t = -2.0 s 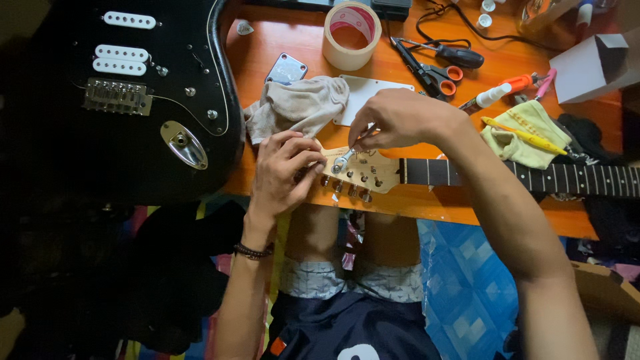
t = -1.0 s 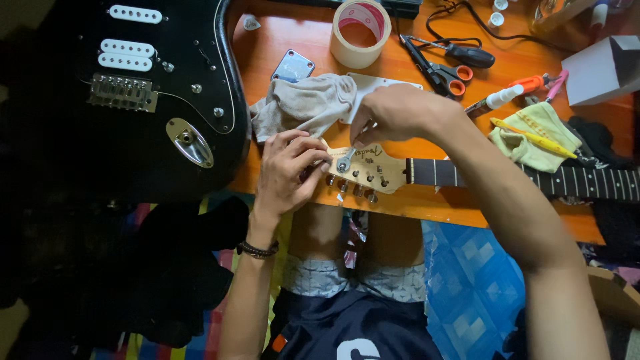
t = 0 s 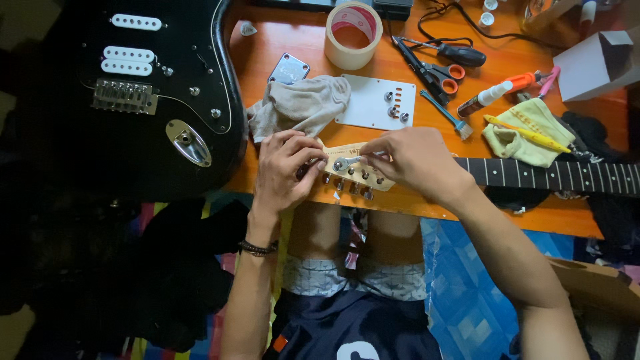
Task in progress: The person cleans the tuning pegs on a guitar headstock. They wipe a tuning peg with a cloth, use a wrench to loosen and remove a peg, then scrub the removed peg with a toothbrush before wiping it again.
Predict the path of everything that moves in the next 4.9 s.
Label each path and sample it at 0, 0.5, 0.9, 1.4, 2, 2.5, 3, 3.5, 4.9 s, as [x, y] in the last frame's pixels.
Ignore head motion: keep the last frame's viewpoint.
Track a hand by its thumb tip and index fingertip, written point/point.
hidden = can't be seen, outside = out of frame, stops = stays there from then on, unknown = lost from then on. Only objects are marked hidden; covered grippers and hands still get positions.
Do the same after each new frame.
small silver wrench: [360, 159] [357, 162] [359, 166] [418, 142] [531, 172] [444, 158] [333, 147] [322, 149] [521, 151]
left hand: [324, 162]/[323, 160] [324, 161]/[323, 158] [323, 161]/[324, 159] [325, 161]/[326, 159] [330, 160]/[329, 159] [314, 157]/[320, 147] [310, 155]/[315, 146] [310, 156]/[316, 149] [325, 158]/[327, 151]
right hand: [370, 158]/[362, 155] [368, 162]/[364, 163] [371, 167]/[364, 167] [413, 147]/[406, 140] [492, 179]/[486, 171] [370, 140]/[366, 140] [336, 138]/[327, 141] [338, 138]/[327, 141] [465, 141]/[462, 136]

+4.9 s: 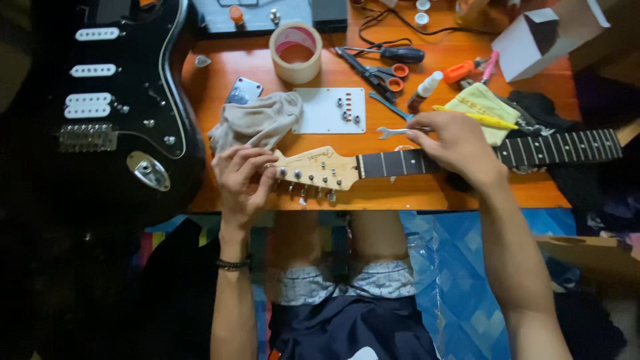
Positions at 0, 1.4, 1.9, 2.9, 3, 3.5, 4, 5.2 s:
small silver wrench: [402, 132] [391, 141] [402, 140] stops
yellow toothbrush: [480, 118] [480, 118] [480, 118] [480, 118] [480, 118] [480, 118] [480, 118] [409, 228]
chrome tuning peg bushing: [346, 116] [346, 116] [346, 116] [350, 209] [360, 214] [372, 221] [374, 232] [370, 233]
left hand: [277, 168]/[277, 160] [259, 153]/[256, 132] [257, 153]/[256, 134] [352, 213]/[351, 194] [360, 213]/[361, 196] [376, 222]/[378, 207] [380, 228]/[379, 220] [370, 231]/[376, 227]
right hand: [409, 133]/[408, 129] [402, 140]/[403, 143] [374, 131]/[380, 129] [357, 211]/[354, 200] [367, 217]/[364, 205] [374, 226]/[375, 212] [383, 233]/[377, 223] [420, 221]/[418, 227]

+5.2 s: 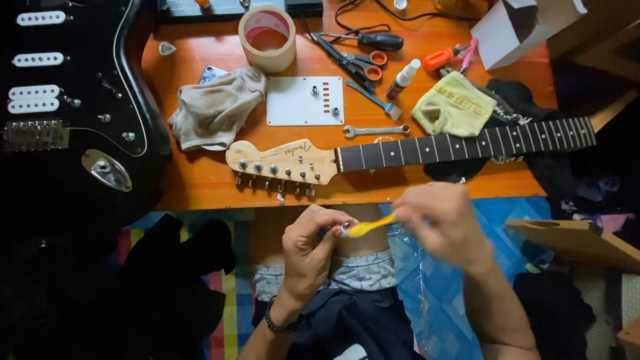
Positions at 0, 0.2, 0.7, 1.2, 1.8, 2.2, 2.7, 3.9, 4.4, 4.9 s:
yellow toothbrush: [385, 221] [377, 221] [379, 212] [377, 216] [381, 210] [384, 218] [382, 232] [379, 221] [367, 241] [384, 219]
chrome tuning peg bushing: [347, 227] [347, 226] [349, 231] [349, 233] [353, 235] [359, 242] [352, 238] [360, 243] [361, 246] [356, 242]
left hand: [344, 226]/[350, 222] [341, 226]/[347, 224] [345, 232]/[351, 228] [346, 232]/[352, 229] [346, 235]/[350, 233] [355, 241]/[358, 237] [345, 241]/[353, 239] [356, 240]/[358, 242] [355, 248]/[364, 243] [350, 241]/[355, 238]
right hand: [395, 214]/[394, 219] [380, 212]/[392, 219] [390, 192]/[392, 204] [391, 193]/[394, 206] [391, 186]/[406, 205] [396, 193]/[419, 216] [389, 204]/[416, 223] [394, 191]/[407, 210] [377, 210]/[400, 228] [399, 182]/[416, 211]

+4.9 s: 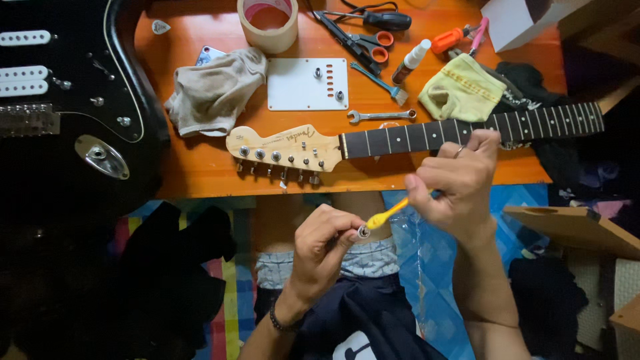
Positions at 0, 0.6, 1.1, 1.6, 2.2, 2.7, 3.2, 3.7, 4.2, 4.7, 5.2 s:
yellow toothbrush: [396, 208] [393, 209] [393, 221] [397, 232] [400, 234] [397, 240] [399, 236] [399, 233] [409, 227] [400, 234] [401, 227]
chrome tuning peg bushing: [363, 231] [361, 236] [362, 238] [359, 239] [361, 238] [368, 238] [367, 240] [368, 246] [373, 242] hidden hidden
left hand: [359, 231]/[364, 227] [353, 236]/[359, 234] [353, 238]/[364, 233] [352, 245]/[361, 237] [354, 247]/[362, 238] [358, 243]/[368, 239] [361, 244]/[372, 239] [367, 244]/[373, 240] [370, 245]/[373, 239] [374, 245]/[380, 241] [371, 246]/[378, 242]
right hand: [411, 170]/[427, 200] [410, 174]/[426, 210] [410, 185]/[424, 223] [405, 211]/[408, 241] [414, 225]/[412, 237] [409, 229]/[409, 238] [414, 218]/[413, 228] [410, 202]/[425, 233] [427, 188]/[444, 228] [410, 189]/[446, 223] [409, 179]/[437, 212]

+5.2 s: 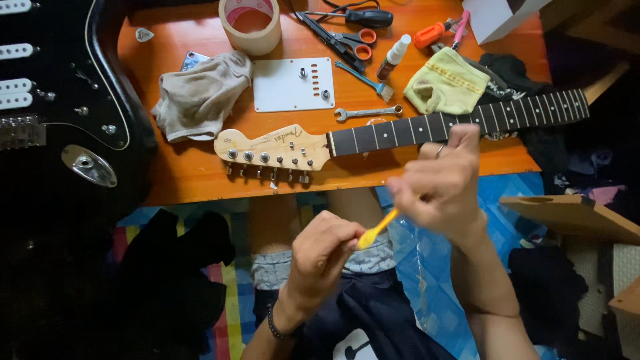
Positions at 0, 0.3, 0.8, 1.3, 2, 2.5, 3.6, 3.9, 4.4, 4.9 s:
yellow toothbrush: [386, 221] [378, 223] [340, 193] [332, 174] [339, 183] [337, 186] [339, 199] [345, 185] [342, 204] [352, 186]
chrome tuning peg bushing: hidden hidden [324, 198] [314, 194] [325, 205] [327, 207] [330, 214] stops
left hand: [357, 241]/[365, 237] [353, 243]/[359, 238] [320, 198]/[328, 193] [303, 190]/[318, 185] [316, 202]/[327, 198] [317, 202]/[327, 200] [321, 212]/[332, 209] stops
right hand: [391, 173]/[421, 205] [384, 180]/[408, 208] [339, 147]/[369, 169] [337, 130]/[363, 164] [341, 140]/[370, 166] [337, 141]/[369, 167] [334, 157]/[369, 179] [342, 142]/[377, 170] [341, 158]/[370, 181] [361, 146]/[380, 176]

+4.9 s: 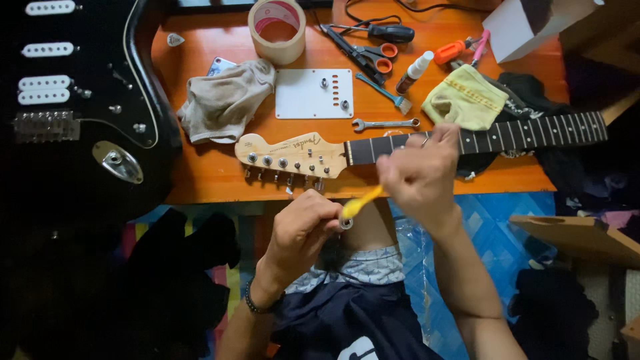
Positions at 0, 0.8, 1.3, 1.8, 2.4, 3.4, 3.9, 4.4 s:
yellow toothbrush: [371, 196] [361, 217] [378, 202] [368, 225] [377, 214] [381, 211] [378, 221] [387, 189]
chrome tuning peg bushing: [346, 222] [349, 220] [345, 218] [352, 226] [346, 231] hidden hidden [351, 235]
left hand: [341, 221]/[348, 220] [346, 222]/[355, 218] [341, 221]/[349, 215] [349, 229]/[358, 224] [347, 229]/[351, 224] [349, 231]/[354, 225] stops
right hand: [383, 157]/[399, 188] [371, 177]/[392, 201] [386, 160]/[407, 190] [381, 184]/[402, 209] [403, 169]/[418, 202] [397, 164]/[415, 185] [386, 176]/[413, 197] [389, 155]/[411, 187]

